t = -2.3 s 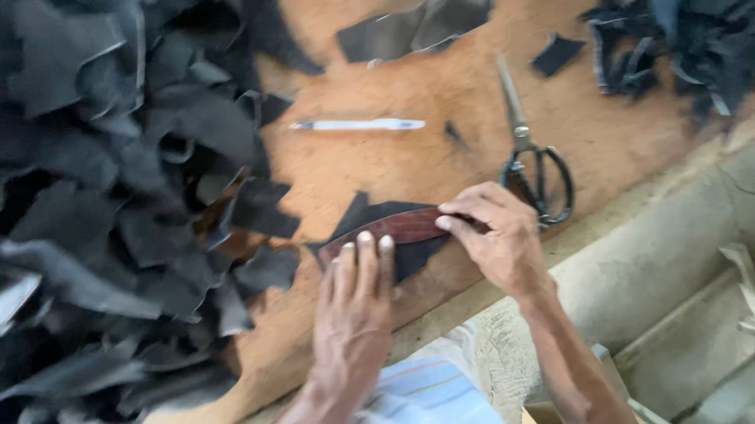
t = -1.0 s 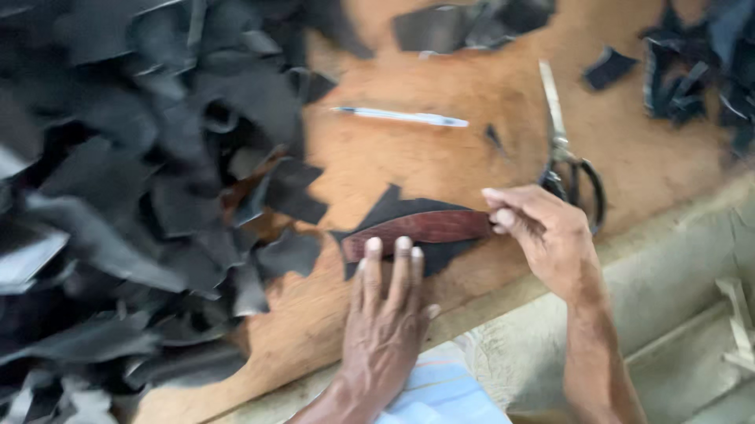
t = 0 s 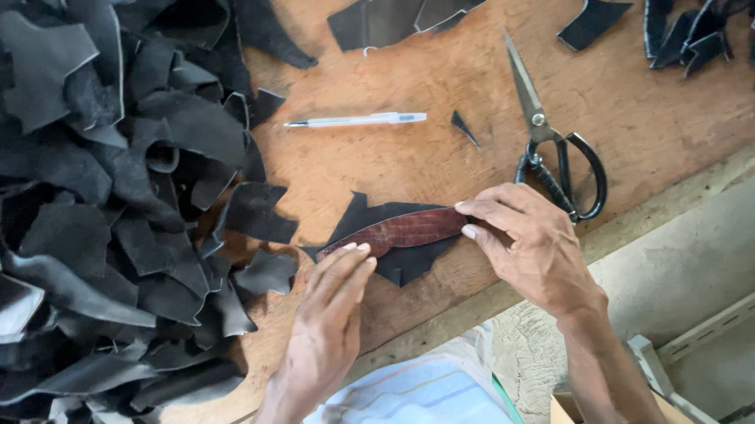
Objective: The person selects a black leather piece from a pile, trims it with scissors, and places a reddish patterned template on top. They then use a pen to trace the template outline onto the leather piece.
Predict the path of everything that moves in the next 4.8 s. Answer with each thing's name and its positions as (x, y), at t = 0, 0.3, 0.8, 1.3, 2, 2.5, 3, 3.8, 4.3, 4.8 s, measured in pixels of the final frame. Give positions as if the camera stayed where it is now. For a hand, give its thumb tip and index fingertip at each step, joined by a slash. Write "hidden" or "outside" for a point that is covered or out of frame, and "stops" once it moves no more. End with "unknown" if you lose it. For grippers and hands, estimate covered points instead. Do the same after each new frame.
left hand: (353, 299)/(370, 263) (386, 306)/(375, 261) (405, 312)/(408, 271) (406, 312)/(410, 269) (408, 312)/(409, 269) (413, 311)/(406, 263) (438, 300)/(412, 245) (439, 298)/(412, 244) (439, 299)/(410, 245) (422, 298)/(409, 247)
right hand: (468, 230)/(463, 206) (467, 230)/(463, 207) (463, 232)/(461, 206) (461, 241)/(465, 207) (431, 267)/(428, 203) (432, 276)/(423, 204) (433, 274)/(420, 202) (429, 275)/(420, 201) (429, 277)/(422, 204) (488, 237)/(499, 184)

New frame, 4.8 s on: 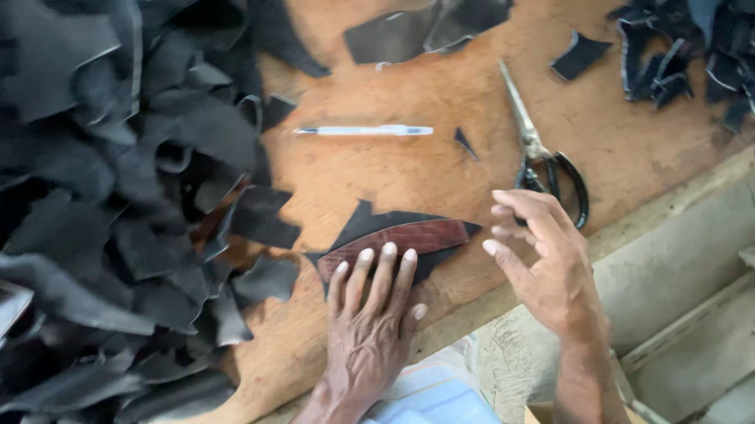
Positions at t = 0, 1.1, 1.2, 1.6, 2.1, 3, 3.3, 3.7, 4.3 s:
right hand: (486, 247)/(498, 197) (467, 251)/(475, 240) (470, 249)/(476, 237) (481, 248)/(487, 237) (430, 258)/(429, 233) (426, 249)/(426, 230) stops

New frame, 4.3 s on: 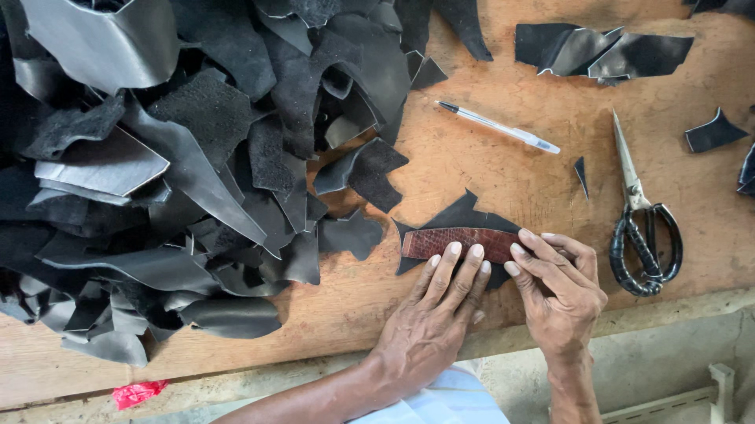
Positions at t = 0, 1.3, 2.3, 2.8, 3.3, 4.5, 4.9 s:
left hand: (476, 316)/(483, 264) (434, 282)/(467, 254) (451, 271)/(462, 239) (453, 270)/(461, 223) (449, 297)/(485, 252) (479, 306)/(495, 263) (477, 303)/(493, 263)
right hand: (505, 262)/(514, 245) (485, 297)/(510, 256) (486, 297)/(510, 256) (484, 298)/(509, 254) (488, 297)/(508, 255) (544, 283)/(561, 274) (545, 269)/(563, 262)

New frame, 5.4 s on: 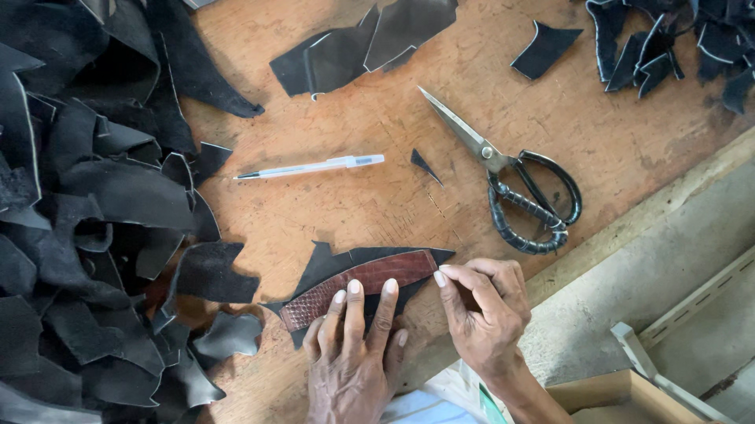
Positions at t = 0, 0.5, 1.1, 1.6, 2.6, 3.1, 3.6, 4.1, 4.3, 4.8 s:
reddish patterned template: (357, 280) (358, 279) (356, 280) (357, 280) (354, 288) (353, 289) (355, 286) (343, 297) (342, 302) (353, 288)
left hand: (403, 331)/(392, 289) (402, 332)/(392, 289) (401, 332)/(386, 290) (393, 337)/(381, 299) (322, 408)/(311, 411) (286, 406)/(274, 402) (309, 399)/(293, 384) (332, 373)/(308, 329) (323, 380)/(307, 313) (411, 355)/(361, 292)
right hand: (437, 273)/(447, 264) (479, 275)/(480, 268) (418, 322)/(399, 280) (396, 346)/(383, 295) (417, 316)/(380, 271) (413, 323)/(351, 295) (417, 324)/(349, 294) (417, 330)/(347, 292) (417, 315)/(360, 267) (402, 303)/(378, 265)

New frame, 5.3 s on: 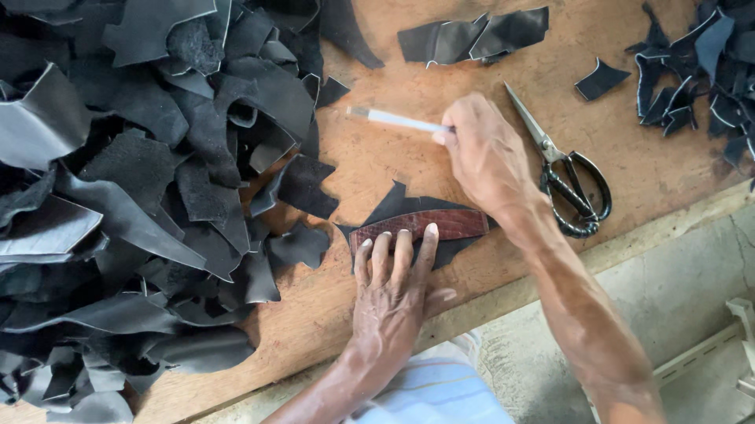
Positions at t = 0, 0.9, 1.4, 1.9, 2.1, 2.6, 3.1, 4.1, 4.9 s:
clear ballpoint pen: (408, 122) (509, 148) (377, 222) (364, 213) (363, 212) (362, 215) (379, 210) (477, 185) (358, 222)
left hand: (455, 293)/(430, 229) (461, 297)/(435, 233) (467, 298)/(444, 244) (470, 299)/(451, 243) (468, 300)/(449, 246) (470, 299)/(446, 243) (462, 299)/(440, 245) (462, 294)/(437, 233) (451, 303)/(441, 254)
right hand: (437, 130)/(448, 123) (465, 162)/(467, 155) (352, 247)/(354, 238) (345, 233)/(348, 229) (346, 233)/(345, 226) (345, 235)/(345, 227) (362, 232)/(355, 226) (440, 209)/(427, 200) (366, 232)/(362, 224)

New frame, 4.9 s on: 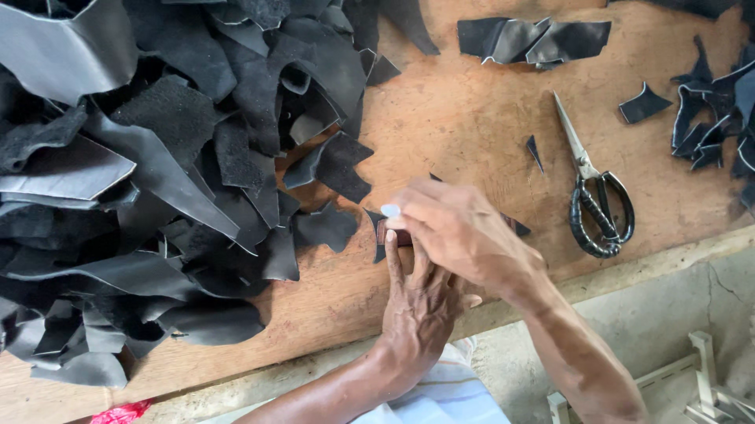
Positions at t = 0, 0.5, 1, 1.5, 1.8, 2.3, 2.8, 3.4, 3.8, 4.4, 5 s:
clear ballpoint pen: (392, 212) (485, 190) (482, 200) (436, 199) (435, 195) (484, 189) (517, 202) (532, 209) (574, 219) (561, 216) (576, 227)
left hand: (461, 305)/(458, 255) (477, 298)/(464, 232) (475, 297)/(461, 235) (473, 300)/(458, 242) (472, 300)/(456, 241) (467, 299)/(459, 232) (470, 299)/(461, 231) (470, 289)/(477, 223) stops
right hand: (400, 223)/(396, 215) (457, 210)/(449, 197) (448, 215)/(443, 205) (408, 216)/(397, 209) (405, 218)/(394, 211) (442, 213)/(432, 203) (478, 216)/(472, 204) (491, 218)/(484, 207) (531, 228)/(527, 215) (515, 222)/(509, 209) (535, 233)/(534, 223)

